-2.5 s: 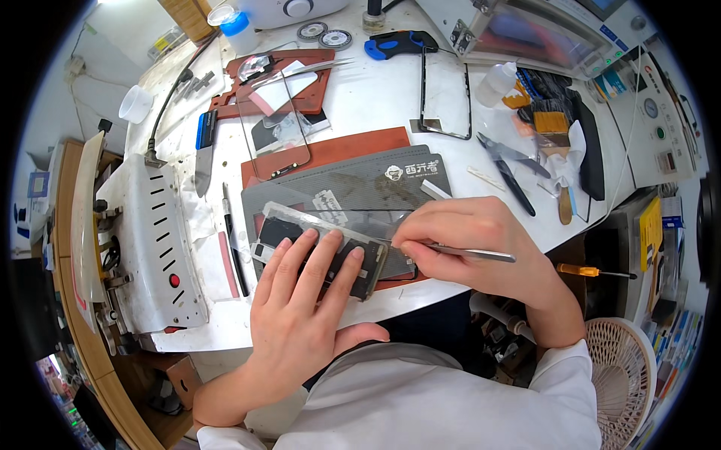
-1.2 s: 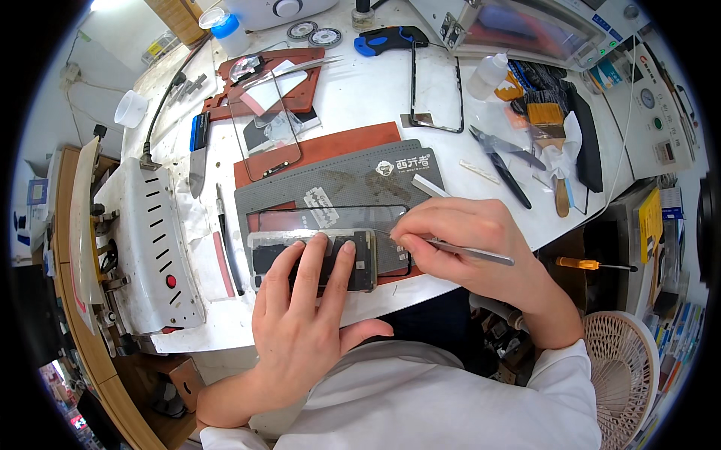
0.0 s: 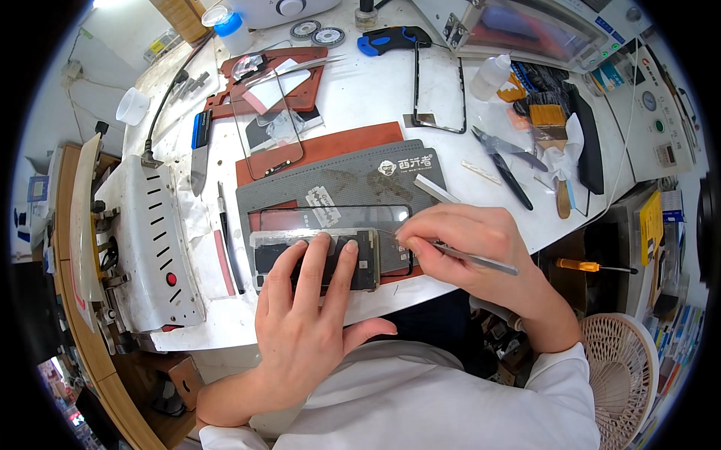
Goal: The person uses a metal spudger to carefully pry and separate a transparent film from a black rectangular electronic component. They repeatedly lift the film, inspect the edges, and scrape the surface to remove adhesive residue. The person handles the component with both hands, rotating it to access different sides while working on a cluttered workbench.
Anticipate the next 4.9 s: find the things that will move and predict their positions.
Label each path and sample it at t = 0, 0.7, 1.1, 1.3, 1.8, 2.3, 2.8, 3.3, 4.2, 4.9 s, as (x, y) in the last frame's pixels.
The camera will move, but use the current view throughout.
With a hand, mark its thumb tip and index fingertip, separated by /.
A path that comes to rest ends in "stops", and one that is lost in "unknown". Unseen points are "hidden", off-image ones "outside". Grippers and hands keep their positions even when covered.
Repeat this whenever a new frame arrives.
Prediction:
black phone display panel with clear film: (314, 260) (314, 260) (316, 259) (317, 259) (316, 259) (316, 259) (317, 257) (319, 260) (298, 257) (308, 305)
metal spudger: (448, 251) (449, 256) (445, 254) (446, 253) (447, 254) (447, 253) (448, 253) (446, 254) (428, 211) (414, 194)
left hand: (393, 322)/(344, 253) (393, 323)/(345, 254) (397, 322)/(345, 253) (398, 322)/(345, 253) (397, 323)/(345, 252) (396, 322)/(344, 254) (394, 322)/(346, 249) (393, 316)/(339, 236) (381, 324)/(317, 237) (307, 313)/(228, 270)
right hand: (420, 243)/(411, 235) (418, 248)/(413, 238) (417, 243)/(409, 236) (418, 244)/(409, 236) (419, 246)/(409, 236) (420, 248)/(411, 239) (422, 247)/(413, 238) (417, 252)/(414, 241) (427, 220)/(409, 189) (326, 294)/(312, 224)

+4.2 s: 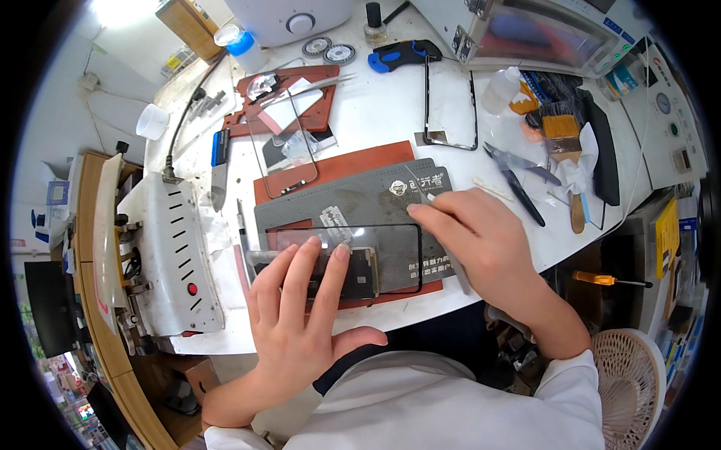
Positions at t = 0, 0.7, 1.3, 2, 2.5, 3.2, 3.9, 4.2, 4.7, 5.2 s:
black phone display panel with clear film: (313, 272) (316, 326) (337, 387) (346, 413) (332, 325) (409, 309) (415, 302) (419, 296) (426, 276) (415, 285)
metal spudger: (439, 228) (426, 212) stops
left hand: (390, 337)/(331, 254) (316, 327)/(243, 288) (289, 373)/(298, 351) (265, 372)/(301, 345) (318, 343)/(314, 301) (334, 334)/(314, 339) (319, 320)/(306, 333) (297, 311)/(285, 326) (271, 320)/(272, 287) (333, 315)/(315, 313)
right hand: (438, 237)/(420, 208) (337, 308)/(323, 245) (334, 377)/(325, 354) (336, 374)/(328, 347) (346, 366)/(330, 322) (349, 325)/(348, 298) (351, 315)/(358, 296) (357, 307)/(365, 286) (369, 290)/(374, 270) (358, 305)/(361, 286)

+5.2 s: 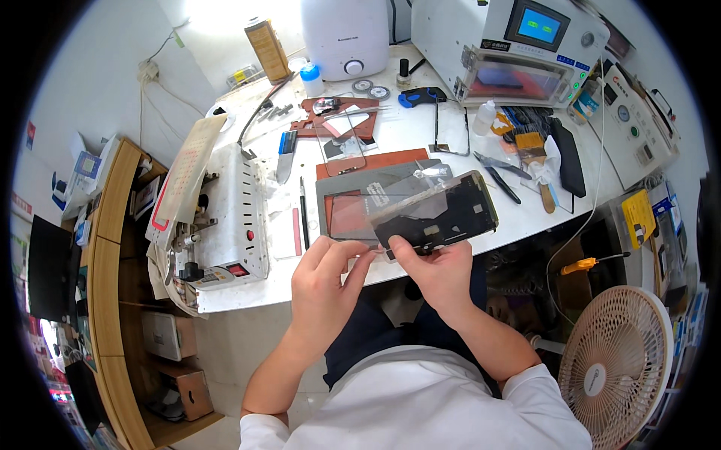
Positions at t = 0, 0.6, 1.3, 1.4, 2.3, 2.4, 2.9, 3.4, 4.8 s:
black phone display panel with clear film: (434, 215) (433, 216) (432, 219) (432, 220) (378, 212) (371, 213) stops
left hand: (370, 257)/(359, 249) (345, 254)/(344, 253) (343, 250)/(329, 253) (335, 247)/(321, 249) (321, 312)/(314, 302) (318, 315)/(311, 307) (310, 306)/(285, 293) (155, 183)/(167, 192) (139, 246)/(134, 237)
right hand: (393, 243)/(395, 231) (394, 245)/(396, 232) (396, 246)/(397, 234) (399, 244)/(399, 232) (411, 212)/(383, 190) (403, 209)/(380, 191) (415, 172)/(405, 157) (456, 173)/(446, 158) (499, 198)/(491, 188)

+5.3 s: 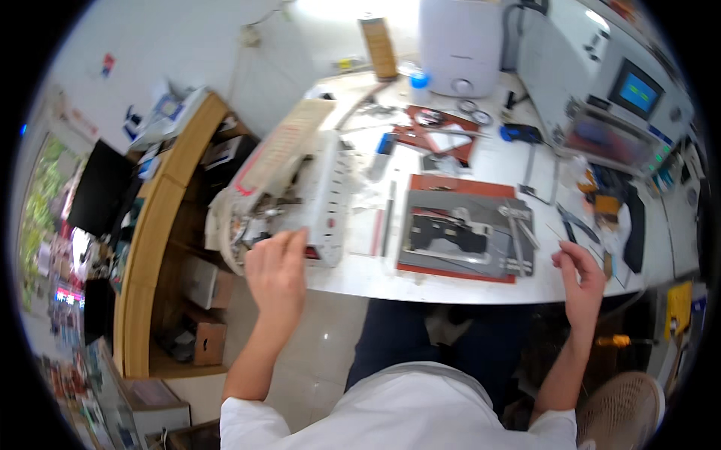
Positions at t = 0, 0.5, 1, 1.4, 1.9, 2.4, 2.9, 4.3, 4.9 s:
black phone display panel with clear film: (449, 235) (449, 235) (450, 240) (454, 243) (445, 243) (445, 243) (445, 243) (444, 261) (443, 261)
metal spudger: (516, 238) (516, 238) (526, 230) (550, 223) (551, 243) (562, 248) (571, 256) (505, 231) (495, 236)
left hand: (296, 250)/(299, 235) (299, 246)/(303, 220) (452, 287)/(470, 245) (456, 270)/(467, 232) (276, 243)/(269, 235) (307, 250)/(300, 233) (309, 258)/(292, 235) (462, 326)/(455, 263) (460, 327)/(457, 266)
right hand: (562, 256)/(558, 244) (516, 242)/(518, 227) (518, 239)/(514, 219) (545, 230)/(532, 215) (545, 250)/(544, 230) (554, 251)/(556, 236) (555, 256)/(560, 240) (486, 263)/(485, 245) (480, 268)/(480, 249)

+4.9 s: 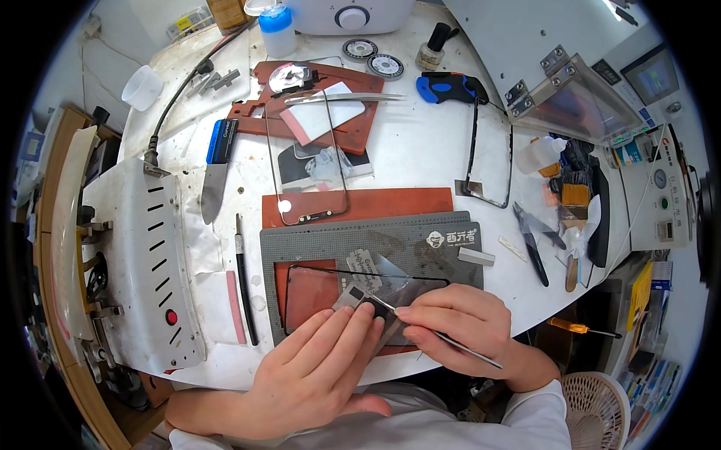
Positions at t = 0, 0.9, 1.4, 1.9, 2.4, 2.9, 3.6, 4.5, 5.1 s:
black phone display panel with clear film: (348, 323) (349, 325) (349, 324) (349, 324) (349, 324) (347, 325) (347, 324) (322, 315) (310, 315)
metal spudger: (434, 331) (436, 333) (435, 333) (437, 334) (438, 337) (447, 340) (459, 345) (459, 325) (459, 340)
left hand: (391, 406)/(370, 326) (392, 406)/(370, 328) (393, 401)/(369, 328) (395, 400)/(369, 328) (394, 405)/(368, 329) (393, 403)/(368, 328) (392, 400)/(368, 326) (373, 396)/(348, 325) (387, 394)/(354, 333)

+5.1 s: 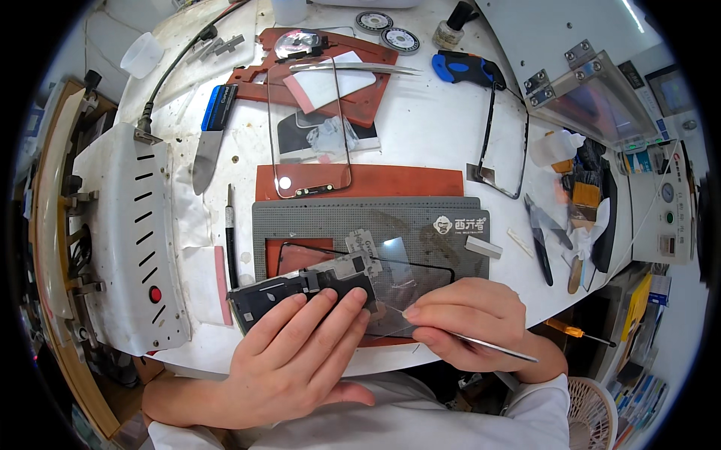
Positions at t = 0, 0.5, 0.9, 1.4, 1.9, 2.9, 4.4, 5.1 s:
black phone display panel with clear film: (302, 297) (303, 296) (303, 295) (303, 295) (302, 295) (301, 292) (308, 299) (324, 304)
metal spudger: (460, 335) (454, 337) (453, 337) (453, 336) (458, 332) (463, 310) (460, 319) (455, 319)

